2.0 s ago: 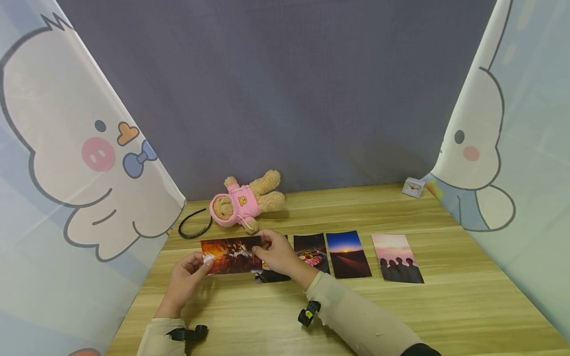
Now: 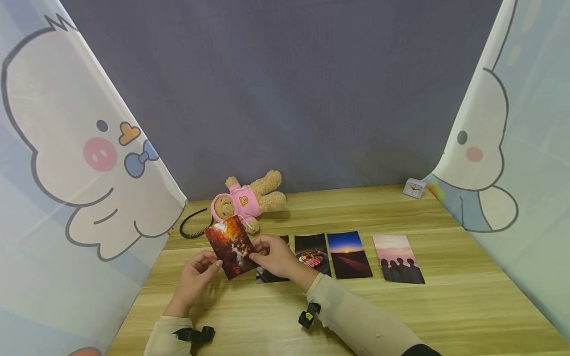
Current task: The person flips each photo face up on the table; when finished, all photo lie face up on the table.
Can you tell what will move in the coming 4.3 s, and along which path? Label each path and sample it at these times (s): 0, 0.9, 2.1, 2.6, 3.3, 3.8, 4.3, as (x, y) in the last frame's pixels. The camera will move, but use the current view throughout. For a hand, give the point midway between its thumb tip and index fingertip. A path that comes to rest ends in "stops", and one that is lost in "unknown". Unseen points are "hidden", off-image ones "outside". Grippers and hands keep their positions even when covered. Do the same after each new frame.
autumn forest stream photo: (233, 247) (235, 251) (235, 256) (233, 260) stops
right hand: (245, 257) (247, 258) (247, 266) (245, 270) (243, 276) (243, 274) (266, 258)

